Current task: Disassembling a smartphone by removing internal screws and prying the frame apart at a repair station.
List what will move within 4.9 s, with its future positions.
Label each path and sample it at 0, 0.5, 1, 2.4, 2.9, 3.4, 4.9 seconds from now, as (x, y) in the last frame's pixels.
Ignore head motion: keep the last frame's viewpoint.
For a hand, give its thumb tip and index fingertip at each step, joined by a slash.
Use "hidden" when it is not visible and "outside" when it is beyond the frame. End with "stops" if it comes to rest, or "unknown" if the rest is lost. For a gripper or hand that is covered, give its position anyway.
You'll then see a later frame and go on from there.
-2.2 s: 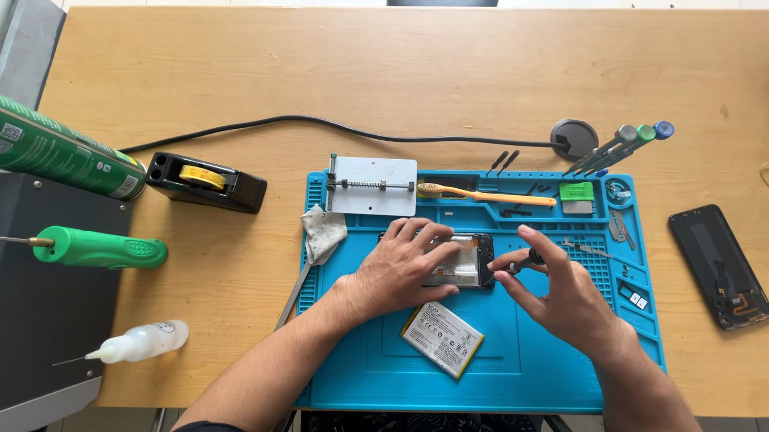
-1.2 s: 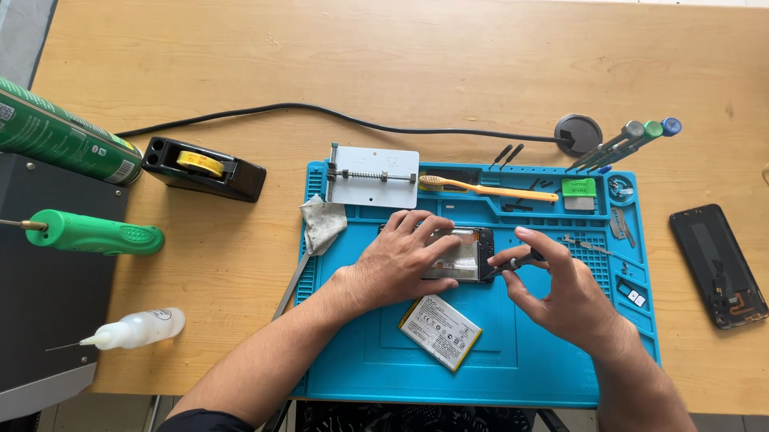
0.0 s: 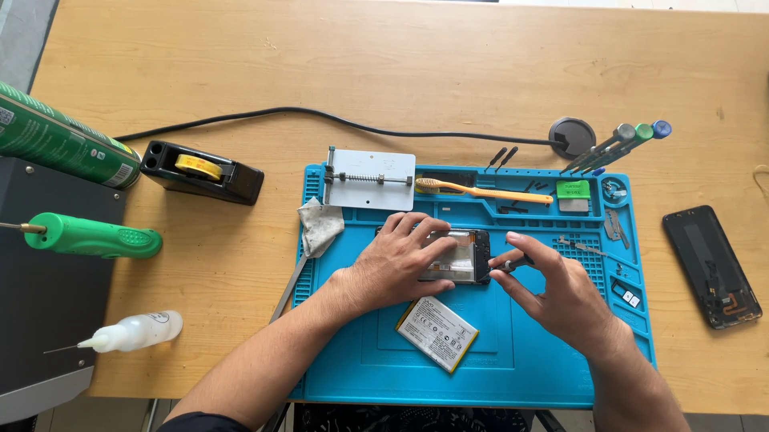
right hand: (499, 279)/(507, 234) (496, 281)/(498, 240) (493, 279)/(498, 237) (493, 274)/(510, 235) (493, 280)/(500, 240) (490, 280)/(503, 239) (491, 284)/(489, 245)

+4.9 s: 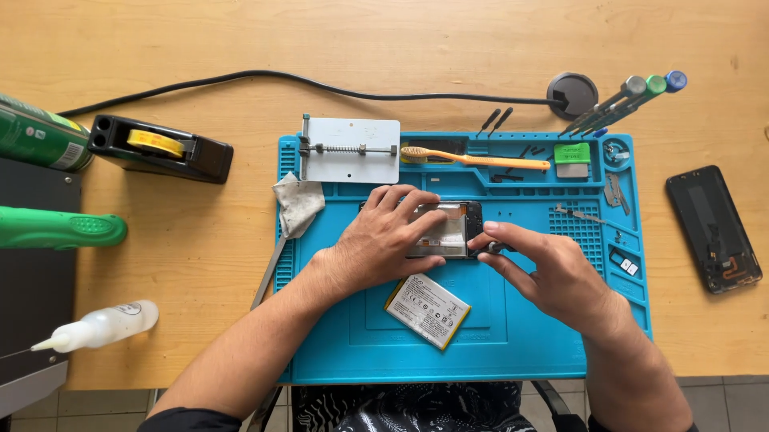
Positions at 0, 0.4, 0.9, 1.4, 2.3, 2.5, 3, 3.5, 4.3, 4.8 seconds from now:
right hand: (483, 262)/(481, 223) (482, 255)/(484, 219) (483, 263)/(489, 215) (490, 265)/(488, 225) (480, 265)/(500, 204) (494, 259)/(503, 221) (488, 261)/(492, 222) (480, 253)/(496, 219) (483, 254)/(499, 214) (487, 254)/(510, 196)

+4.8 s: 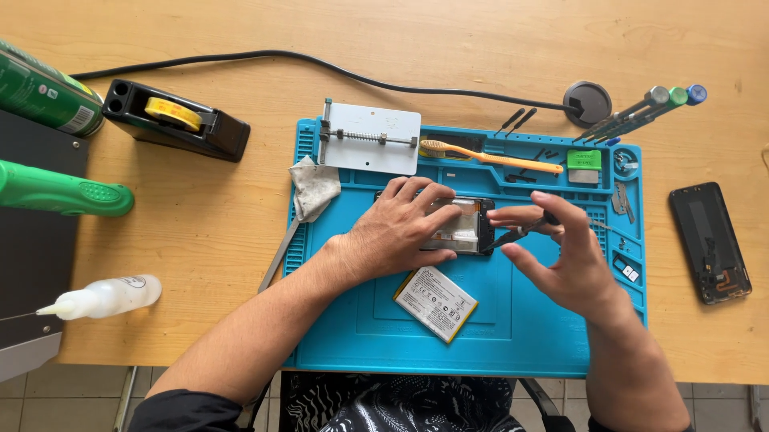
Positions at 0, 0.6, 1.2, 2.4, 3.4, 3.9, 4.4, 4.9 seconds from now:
black-capped precision screwdriver: (520, 232) (516, 242) (517, 238) (518, 236) (580, 186) (544, 235) (532, 249) (539, 252)
left hand: (450, 253)/(457, 212) (450, 253)/(456, 212) (450, 254)/(454, 215) (449, 253)/(457, 212) (451, 257)/(458, 211) (472, 250)/(459, 224) (469, 235)/(449, 241) (471, 242)/(457, 242)
right hand: (502, 249)/(533, 192) (495, 251)/(516, 216) (508, 253)/(524, 207) (500, 248)/(525, 200) (554, 187)/(611, 154) (522, 240)/(590, 230) (507, 253)/(571, 252) (516, 253)/(586, 257)

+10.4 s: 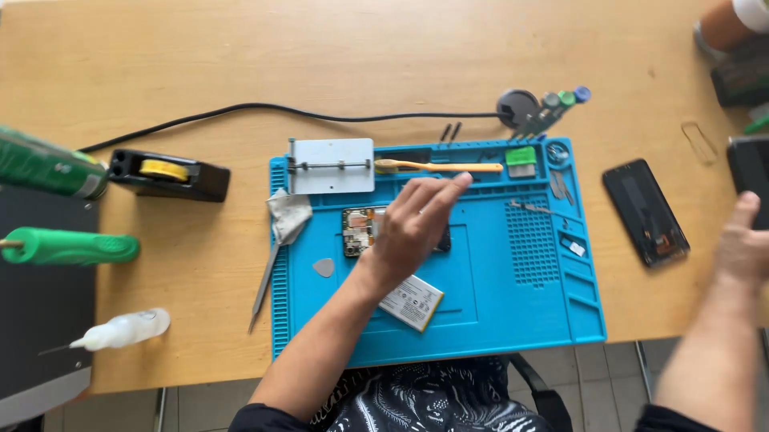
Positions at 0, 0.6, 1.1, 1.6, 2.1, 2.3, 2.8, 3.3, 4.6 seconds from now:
left hand: (456, 196)/(478, 179) (450, 182)/(462, 160) (466, 189)/(486, 172) (462, 192)/(478, 177) (469, 195)/(488, 180) (461, 189)/(484, 170) (450, 192)/(457, 160) (448, 194)/(459, 161) (442, 200)/(462, 164)

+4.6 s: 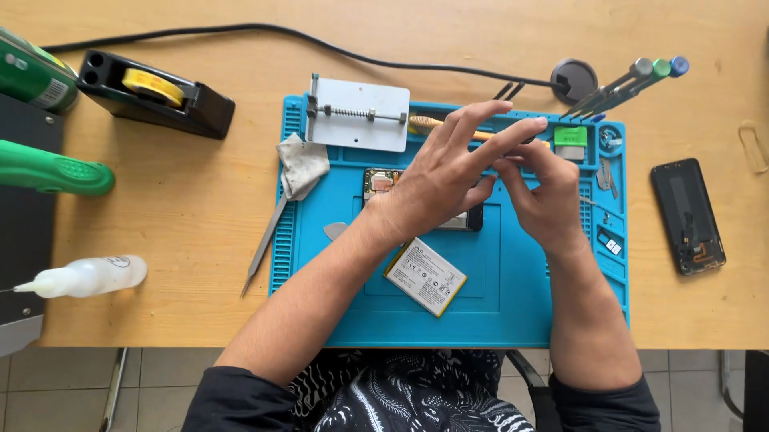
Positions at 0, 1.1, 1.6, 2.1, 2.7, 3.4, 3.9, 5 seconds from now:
left hand: (486, 171)/(535, 125) (477, 152)/(541, 129) (468, 153)/(542, 119) (475, 158)/(552, 132) (469, 154)/(539, 120) (467, 156)/(537, 117) (471, 156)/(540, 119) (476, 159)/(544, 127)

